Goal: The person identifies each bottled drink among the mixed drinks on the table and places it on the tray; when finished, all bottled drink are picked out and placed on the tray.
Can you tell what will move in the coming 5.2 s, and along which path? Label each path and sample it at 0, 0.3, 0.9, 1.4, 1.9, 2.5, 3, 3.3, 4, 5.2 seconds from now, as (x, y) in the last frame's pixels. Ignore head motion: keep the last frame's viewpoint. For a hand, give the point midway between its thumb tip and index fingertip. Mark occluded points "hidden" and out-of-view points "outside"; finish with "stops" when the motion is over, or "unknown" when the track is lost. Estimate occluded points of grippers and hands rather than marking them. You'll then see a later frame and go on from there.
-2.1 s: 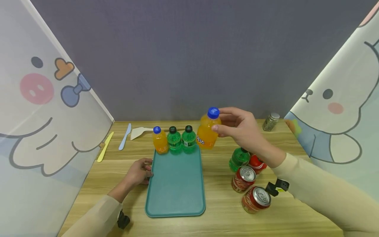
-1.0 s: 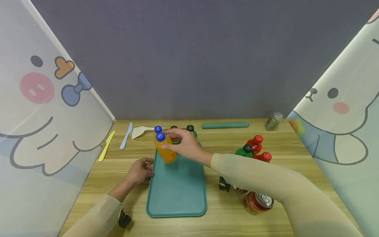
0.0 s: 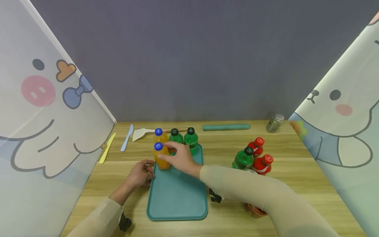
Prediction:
red cola bottle with red cap: (261, 166) (261, 166) (261, 166) (261, 166) (261, 166) (261, 166) (261, 166) (261, 166) (266, 167) (269, 159)
right hand: (157, 151) (155, 152) (157, 152) (181, 142) (222, 136) (263, 147) (273, 162) (271, 166) (267, 165) (275, 155)

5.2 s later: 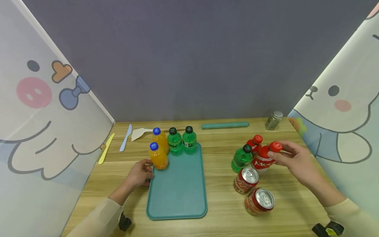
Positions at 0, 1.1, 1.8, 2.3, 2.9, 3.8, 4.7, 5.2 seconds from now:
red cola bottle with red cap: (265, 157) (251, 140) (204, 142) (185, 150) (178, 157) (176, 157) stops
right hand: (274, 152) (259, 128) (202, 133) (180, 144) (173, 152) (170, 154) (193, 146) (238, 137)

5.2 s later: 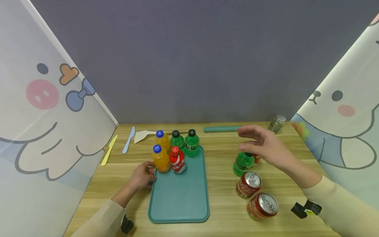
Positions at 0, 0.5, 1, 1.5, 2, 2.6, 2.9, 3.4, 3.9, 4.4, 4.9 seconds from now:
red cola bottle with red cap: (257, 157) (257, 157) (257, 157) (257, 148) (256, 149) (258, 150) (260, 149) (266, 140) (260, 127) (230, 132) (206, 143)
right hand: (241, 140) (267, 142) (269, 146) (262, 149) (261, 148) (262, 148) (266, 146) (274, 134) (270, 116) (235, 121) (206, 136)

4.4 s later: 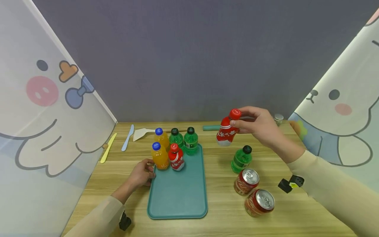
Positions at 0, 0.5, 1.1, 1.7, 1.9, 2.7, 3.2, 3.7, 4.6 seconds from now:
red cola bottle with red cap: (228, 129) (205, 140) (194, 153) (192, 156) stops
right hand: (233, 119) (204, 133) (192, 148) (189, 152) (189, 153) (224, 141) (250, 146) (247, 154) (245, 155)

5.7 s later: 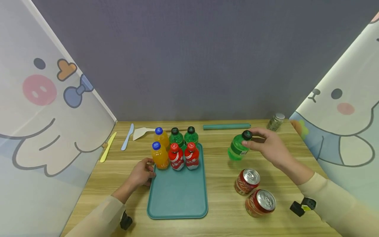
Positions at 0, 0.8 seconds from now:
green soda bottle with black cap: (239, 146) (194, 172)
right hand: (246, 140) (190, 166)

